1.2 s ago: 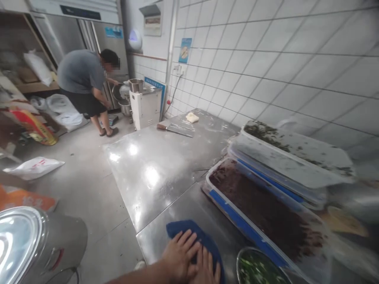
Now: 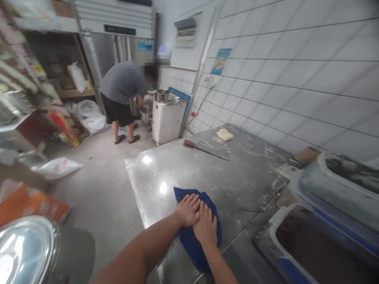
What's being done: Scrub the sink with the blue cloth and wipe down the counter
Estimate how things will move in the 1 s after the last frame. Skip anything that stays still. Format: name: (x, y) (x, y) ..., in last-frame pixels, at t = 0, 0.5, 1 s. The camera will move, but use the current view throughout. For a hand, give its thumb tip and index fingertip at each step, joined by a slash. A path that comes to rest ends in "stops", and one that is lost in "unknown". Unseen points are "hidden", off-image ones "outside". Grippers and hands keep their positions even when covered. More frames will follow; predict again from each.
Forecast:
blue cloth: (198, 225) (208, 232) (218, 240)

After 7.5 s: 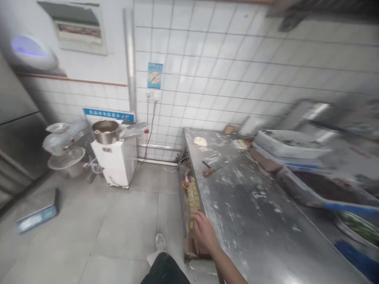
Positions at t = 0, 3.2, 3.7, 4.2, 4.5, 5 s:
lump of white dough: (200, 141) (196, 131) (190, 128) (185, 126) (182, 124) (161, 115)
right hand: (197, 222)/(190, 217) (201, 128)/(202, 126) unknown

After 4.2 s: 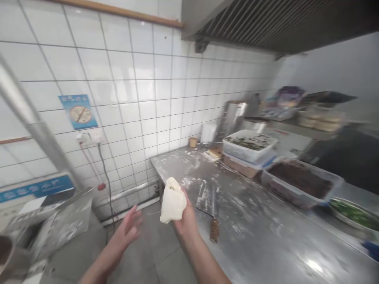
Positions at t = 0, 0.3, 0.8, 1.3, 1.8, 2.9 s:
lump of white dough: (151, 212) (144, 209) (80, 231) (35, 248) (37, 255) hidden
left hand: (135, 226)/(136, 209) (145, 215)/(142, 195) (70, 244)/(82, 212) (29, 260)/(42, 230) (34, 269)/(40, 240) unknown

